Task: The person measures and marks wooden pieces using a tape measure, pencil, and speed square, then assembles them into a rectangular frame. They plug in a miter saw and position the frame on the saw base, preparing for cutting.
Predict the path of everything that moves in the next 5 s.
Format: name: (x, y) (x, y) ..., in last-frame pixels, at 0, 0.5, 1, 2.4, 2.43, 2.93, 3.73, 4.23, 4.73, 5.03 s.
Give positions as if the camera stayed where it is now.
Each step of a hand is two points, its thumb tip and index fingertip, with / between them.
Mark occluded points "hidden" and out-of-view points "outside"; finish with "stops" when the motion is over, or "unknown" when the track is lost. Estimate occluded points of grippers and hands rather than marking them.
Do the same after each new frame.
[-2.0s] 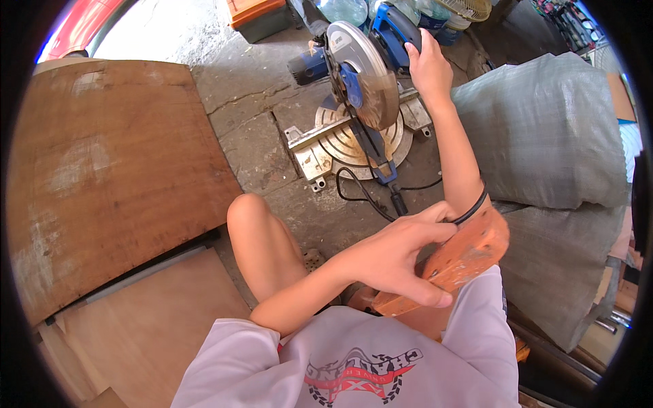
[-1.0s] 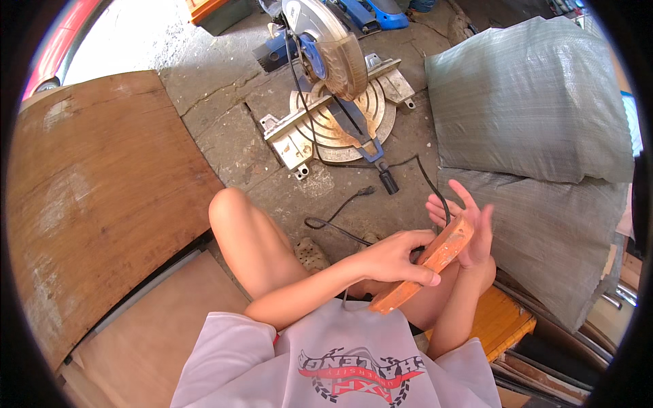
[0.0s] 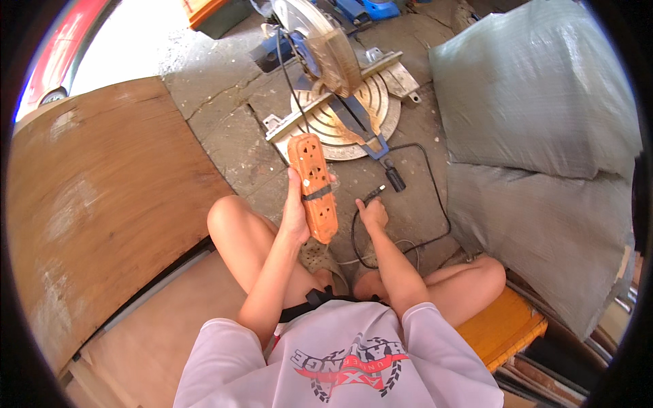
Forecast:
orange power strip: (313, 188) (323, 189) (335, 178) (428, 198) (434, 200) (422, 203) (434, 219) (440, 228) stops
black power cord with plug: (367, 200) (395, 185) (368, 211) (440, 210) (442, 211) (312, 152) (298, 121) (211, 128) (247, 177) (261, 167)
left hand: (286, 170)/(322, 168) (294, 167)/(330, 159) (302, 167)/(335, 151) (358, 178)/(363, 181) (350, 178)/(353, 181) (317, 150)/(308, 152) (299, 115)/(304, 93) (252, 119)/(279, 123) (238, 169)/(253, 177) (258, 152)/(258, 160)
right hand: (361, 201)/(373, 205) (400, 194)/(407, 195) (384, 218)/(398, 217) (446, 206)/(451, 206) (451, 206)/(455, 205) (446, 209)/(445, 203) (404, 191)/(395, 174) (397, 186)/(394, 188) (384, 168)/(386, 165) (400, 159)/(389, 172)

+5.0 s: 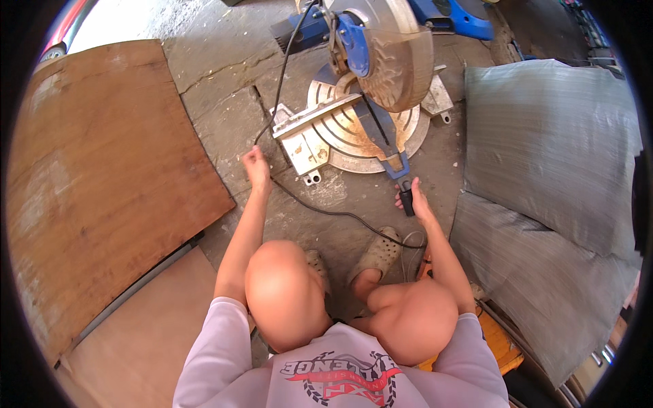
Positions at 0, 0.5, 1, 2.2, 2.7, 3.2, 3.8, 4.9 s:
blue and silver miter saw: (365, 100) (365, 102) (364, 102) (357, 98) (356, 99) (350, 101) (356, 100) (351, 114)
black power cord with plug: (263, 168) (339, 193) stops
left hand: (258, 144)/(256, 151) (283, 148)/(282, 152) (285, 151)/(256, 150) (295, 169)/(292, 140) (295, 167)/(293, 139) (295, 168)/(294, 150) (327, 181)/(331, 131) (317, 207)/(303, 207)
right hand: (414, 178)/(397, 188) (391, 190)/(382, 201) (382, 205)/(381, 204) (374, 199)/(380, 200) (406, 185)/(413, 190) (431, 152)/(442, 153) (425, 171)/(441, 158) (463, 186)/(457, 185)

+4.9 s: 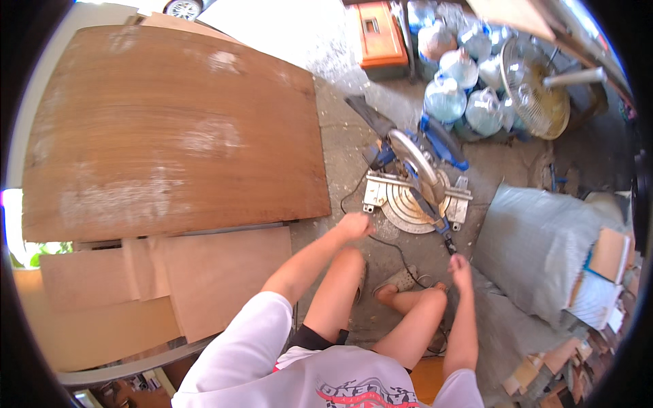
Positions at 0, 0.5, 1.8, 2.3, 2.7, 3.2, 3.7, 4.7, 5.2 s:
large worn brown plywood sheet: (184, 138) (184, 138) (59, 193) (36, 182) (31, 146) (131, 3) outside (117, 121) (110, 194)
left hand: (373, 232)/(366, 230) (196, 273)/(188, 267) (64, 224)/(62, 232) (22, 197)/(20, 196) unknown
right hand: (452, 258)/(451, 257) (416, 334)/(420, 337) (206, 233)/(217, 217) (108, 184)/(101, 136) (68, 178)/(76, 129) (51, 154)/(62, 101) (57, 103)/(75, 54) unknown

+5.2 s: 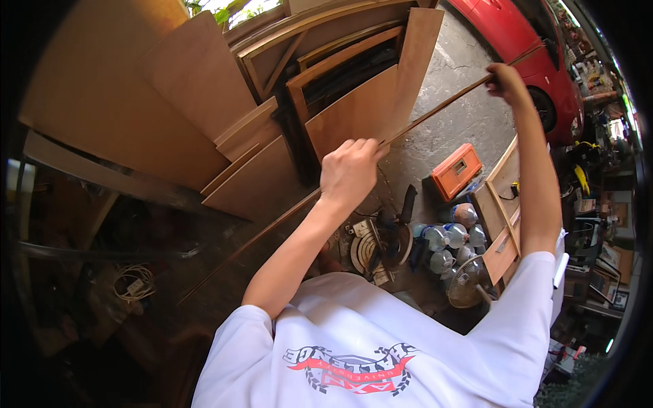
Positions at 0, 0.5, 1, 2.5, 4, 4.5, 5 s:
large worn brown plywood sheet: (372, 153) (338, 194) (339, 207) (334, 186) (354, 136) (349, 138) (340, 124)
left hand: (380, 153)/(371, 155) (371, 176)/(367, 175) (389, 178)/(388, 172) (332, 183)/(325, 182) (291, 142)/(280, 137) (296, 146)/(286, 148) (288, 119)/(278, 118)
right hand: (487, 65)/(486, 71) (444, 109)/(441, 118) (376, 117)/(372, 105) (373, 113)/(374, 108) (479, 204)/(486, 216) (470, 197)/(486, 215) (470, 194)/(487, 210)

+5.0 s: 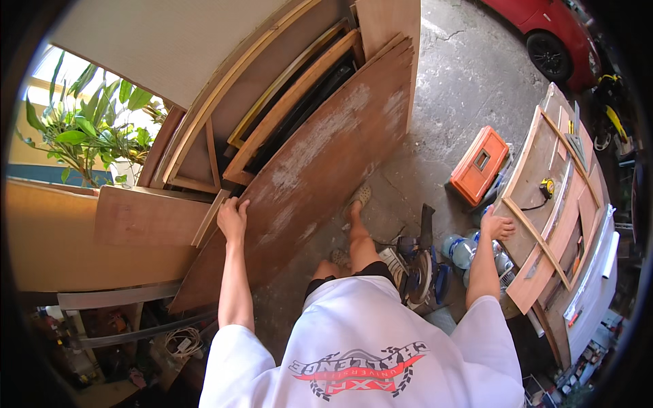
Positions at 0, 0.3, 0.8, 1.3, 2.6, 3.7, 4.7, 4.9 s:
large worn brown plywood sheet: (311, 178) (311, 173) (326, 159) (340, 141) (294, 261) stops
left hand: (247, 203)/(238, 205) (242, 202)/(231, 205) (337, 141)/(320, 123) (312, 119)/(303, 116) (331, 34)/(323, 34) (494, 42)/(489, 40) (538, 134)/(541, 131) (536, 133)/(540, 130)
right hand: (492, 206)/(514, 220) (490, 210)/(513, 225) (490, 215)/(511, 230) (481, 220)/(505, 233) unknown

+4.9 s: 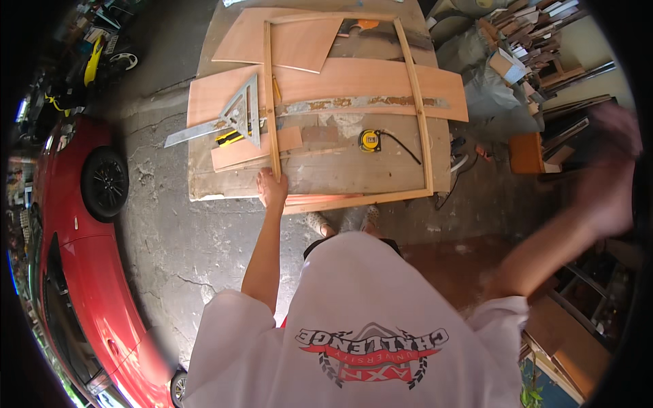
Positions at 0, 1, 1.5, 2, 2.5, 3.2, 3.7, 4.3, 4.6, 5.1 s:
rectangular wooden frame: (349, 112) (427, 89) (502, 115) (520, 123) (517, 107) (518, 178) (519, 201) (529, 195) (540, 203) (541, 216)
left hand: (282, 175)/(269, 171) (328, 156)/(334, 170) (444, 143)/(441, 160) (493, 165)/(492, 179) (505, 178)/(504, 179) (521, 258)/(518, 249) (527, 262)/(526, 253) (536, 249)/(535, 243) (542, 264)/(537, 261) (551, 256)/(538, 249)

